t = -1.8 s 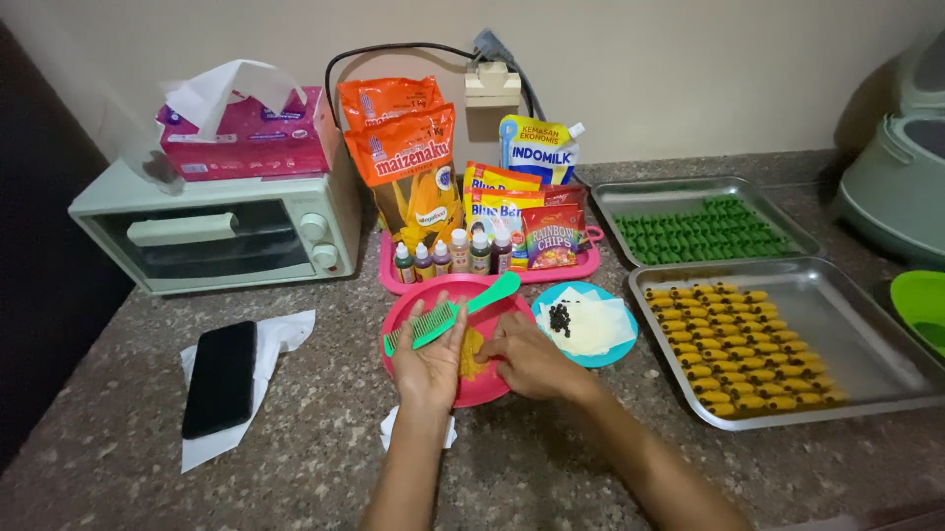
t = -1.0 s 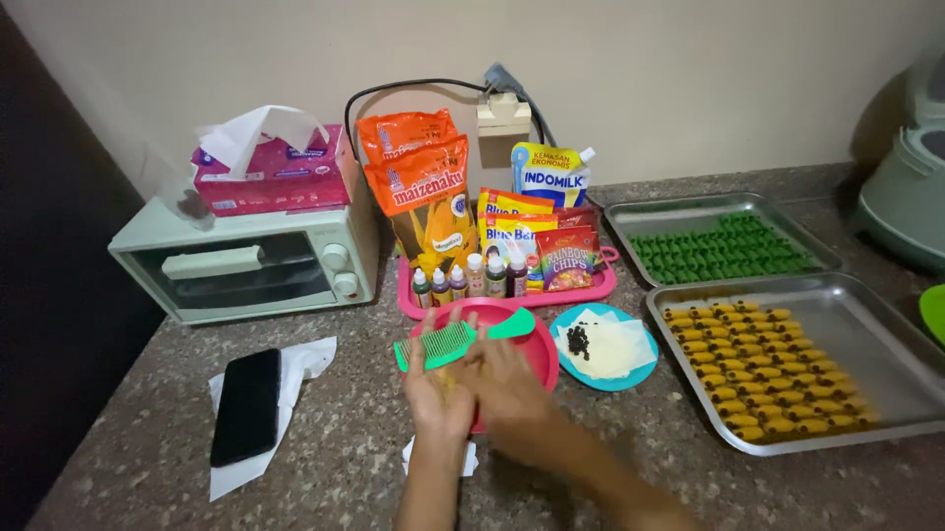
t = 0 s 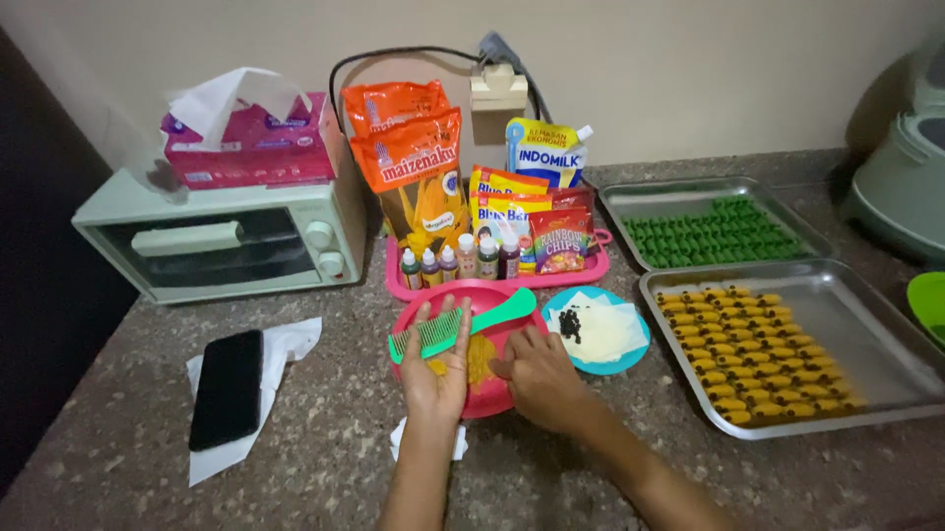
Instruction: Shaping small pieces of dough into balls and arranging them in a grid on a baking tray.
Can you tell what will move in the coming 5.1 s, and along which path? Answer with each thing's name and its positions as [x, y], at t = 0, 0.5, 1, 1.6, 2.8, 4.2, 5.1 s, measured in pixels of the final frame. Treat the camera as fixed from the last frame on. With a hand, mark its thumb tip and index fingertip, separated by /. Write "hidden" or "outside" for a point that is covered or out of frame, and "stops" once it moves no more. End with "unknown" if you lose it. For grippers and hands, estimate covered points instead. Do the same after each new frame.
left hand: [412, 324]/[425, 305] [413, 324]/[426, 305] [409, 325]/[423, 305] [408, 326]/[422, 305] [410, 315]/[423, 290] [419, 315]/[437, 289] [424, 315]/[443, 293]
right hand: [511, 378]/[500, 374] [518, 370]/[501, 374] [500, 373]/[505, 377] [482, 373]/[507, 363] [453, 350]/[453, 358] [440, 367]/[440, 364] [440, 368]/[452, 369]

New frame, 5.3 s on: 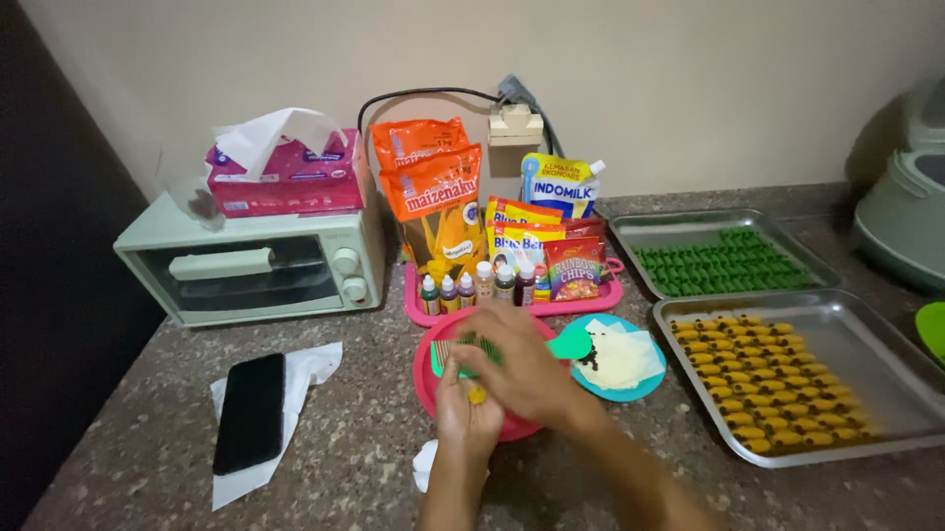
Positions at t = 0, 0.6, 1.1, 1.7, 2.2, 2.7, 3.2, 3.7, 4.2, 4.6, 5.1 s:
green plastic comb: [509, 351] [526, 351] [497, 355] [500, 380] [481, 376] [531, 380] [541, 391] [523, 399] [499, 389] [493, 391] [502, 403]
small yellow dough piece: [477, 394] hidden hidden [493, 419] hidden hidden hidden hidden [461, 394] [458, 410] [462, 403]
left hand: [453, 342]/[473, 320] [422, 349]/[438, 315] [427, 352]/[458, 317] [439, 368]/[475, 327] [445, 444]/[396, 380] [430, 376]/[455, 327] [441, 390]/[459, 345] [447, 383]/[477, 337] [431, 384]/[466, 350] [421, 391]/[448, 347] [431, 390]/[472, 337]
right hand: [453, 353]/[455, 338] [420, 345]/[413, 288] [445, 371]/[432, 312] [458, 337]/[447, 287] [437, 430]/[421, 370] [437, 377]/[428, 311] [444, 380]/[424, 322] [435, 319]/[426, 273] [455, 405]/[447, 372] [451, 427]/[448, 407] [428, 339]/[438, 330]

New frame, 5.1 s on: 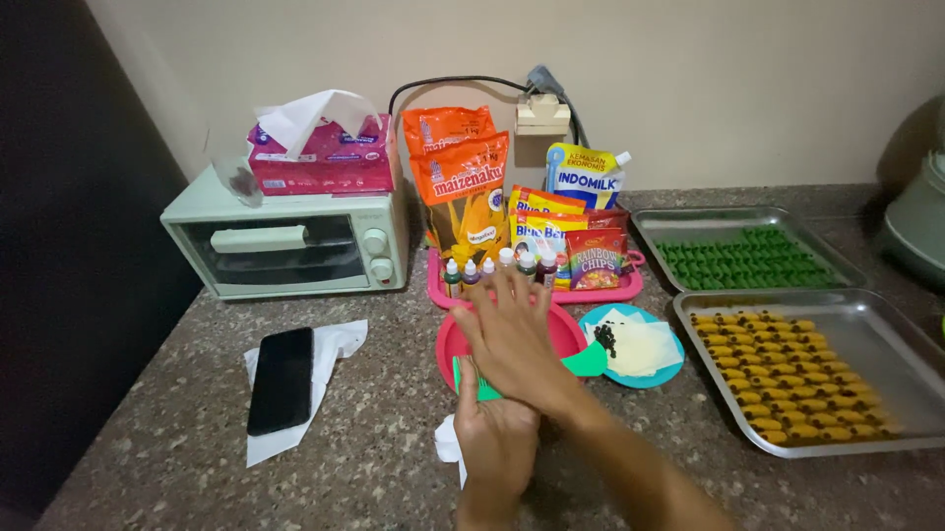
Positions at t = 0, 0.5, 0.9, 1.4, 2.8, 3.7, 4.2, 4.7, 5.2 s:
green plastic comb: [527, 370] [525, 368] [532, 373] [536, 374] [548, 385] [565, 400] [561, 404] [557, 400] [549, 386]
small yellow dough piece: [487, 372] [491, 366] [495, 368] [497, 369] [509, 375] [529, 384] [542, 391] [529, 384] [515, 377]
left hand: [461, 355]/[500, 308] [463, 358]/[490, 323] [472, 360]/[498, 324] [472, 362]/[498, 327] [487, 357]/[520, 340] [512, 367]/[538, 351] [524, 374]/[547, 361] [517, 374]/[540, 362] [495, 360]/[522, 341]
right hand: [457, 310]/[465, 305] [504, 370]/[493, 332] [506, 376]/[497, 360] [501, 380]/[496, 363] [633, 348]/[636, 358] [562, 348]/[562, 353] [547, 379]/[537, 377] [540, 387]/[530, 377] [631, 334]/[624, 347]

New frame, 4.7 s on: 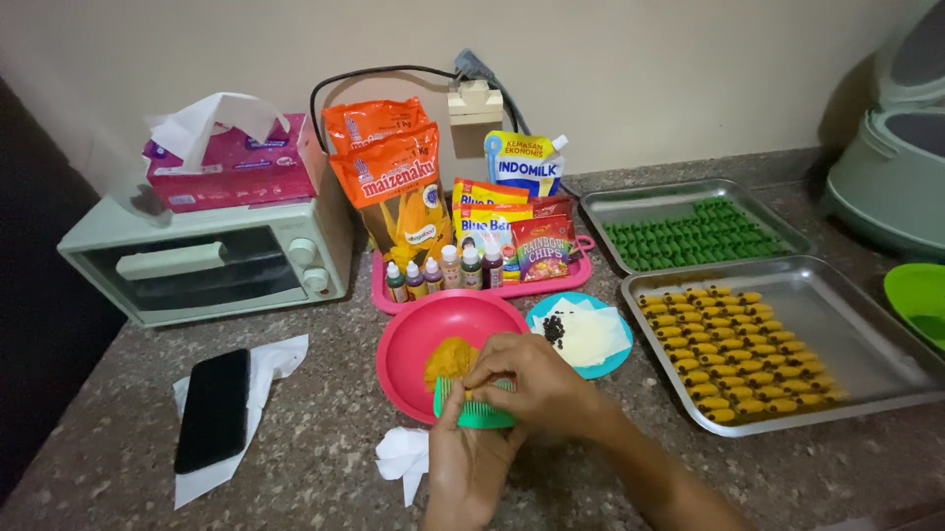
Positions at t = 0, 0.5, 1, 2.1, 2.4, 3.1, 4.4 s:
green plastic comb: [499, 404] [484, 393] [483, 394] [488, 398] [489, 397] [483, 396] [479, 404]
small yellow dough piece: [464, 392] [446, 387] [444, 386] [453, 389] [455, 389] [446, 387] [748, 291]
left hand: [456, 381]/[481, 365] [422, 372]/[455, 347] [419, 372]/[453, 348] [425, 380]/[457, 365] [431, 382]/[471, 360] [419, 378]/[451, 349] [418, 373]/[420, 353]
right hand: [473, 395]/[462, 385] [577, 325]/[571, 339] [586, 337]/[593, 339] [435, 397]/[445, 398] [447, 400]/[447, 380] [455, 392]/[443, 377] [753, 288]/[747, 288]

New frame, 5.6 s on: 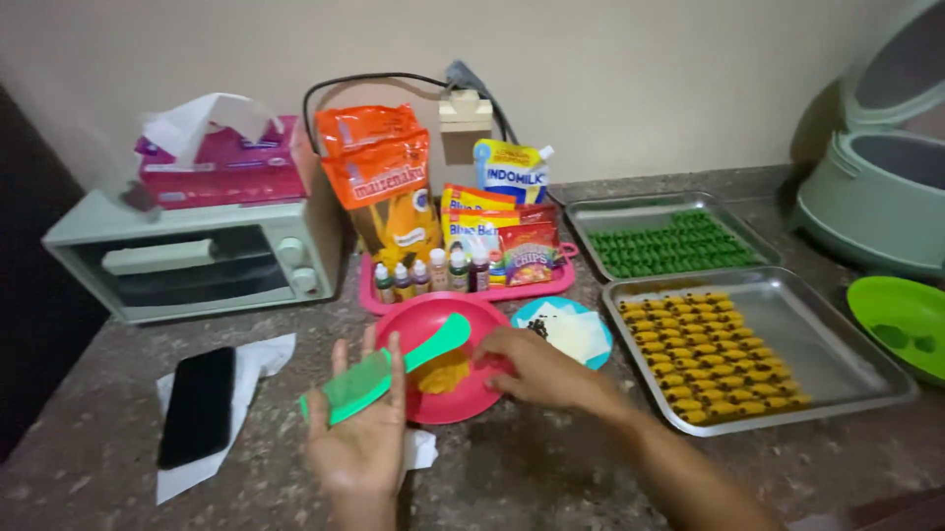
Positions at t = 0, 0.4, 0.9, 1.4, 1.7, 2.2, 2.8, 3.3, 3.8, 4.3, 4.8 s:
green plastic comb: [387, 369] [391, 368] [398, 371] [377, 377] [369, 368] [393, 361] [413, 364] [419, 363] [383, 357] [381, 358] [396, 354]
small yellow dough piece: hidden hidden hidden [463, 355] [465, 342] [423, 368] [397, 407] [394, 405] [365, 406] [362, 406] [371, 408]
left hand: [310, 384]/[339, 343] [314, 384]/[343, 341] [326, 383]/[353, 344] [301, 389]/[330, 351] [294, 391]/[322, 347] [326, 370]/[356, 329] [359, 360]/[383, 324] [365, 365]/[382, 334] [326, 366]/[342, 331] [322, 369]/[338, 334] [335, 364]/[356, 324]
right hand: [491, 383]/[474, 362] [459, 386]/[455, 347] [461, 373]/[461, 345] [470, 363]/[479, 363] [465, 350]/[466, 357] [431, 367]/[418, 371] [400, 405]/[398, 404] [397, 402]/[389, 397] [465, 350]/[459, 348] [458, 355]/[442, 351] [377, 400]/[370, 398]

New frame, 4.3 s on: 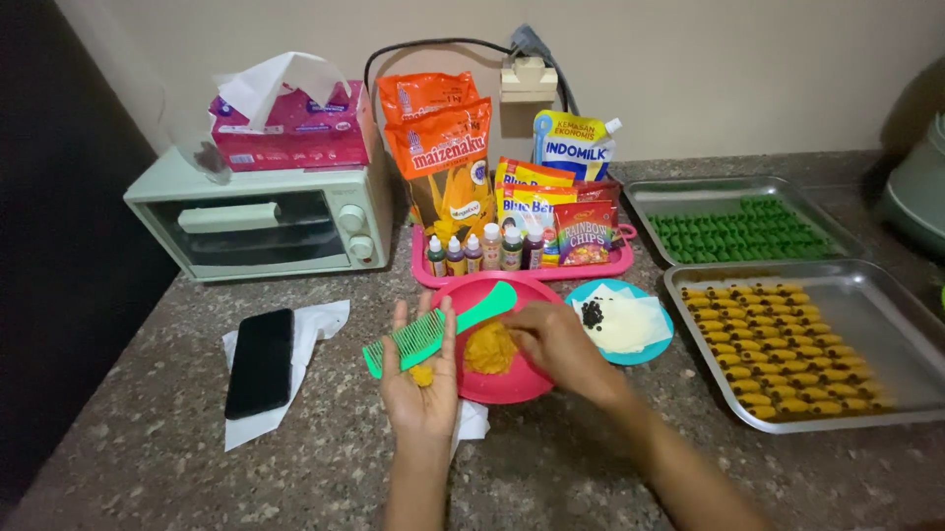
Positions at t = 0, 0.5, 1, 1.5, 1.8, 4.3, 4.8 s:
green plastic comb: [440, 329] [461, 325] [454, 331] [461, 331] [470, 337] [468, 344] [466, 347]
left hand: [384, 336]/[398, 303] [402, 331]/[422, 293] [396, 331]/[418, 292] [405, 330]/[430, 294] [414, 331]/[459, 308] [399, 341]/[434, 303] [413, 351]/[412, 306]
right hand: [518, 331]/[502, 326] [444, 369]/[437, 366] [431, 385]/[427, 383] [441, 374]/[436, 377] [444, 377]/[435, 384] [438, 357]/[410, 298] [398, 423]/[366, 355]

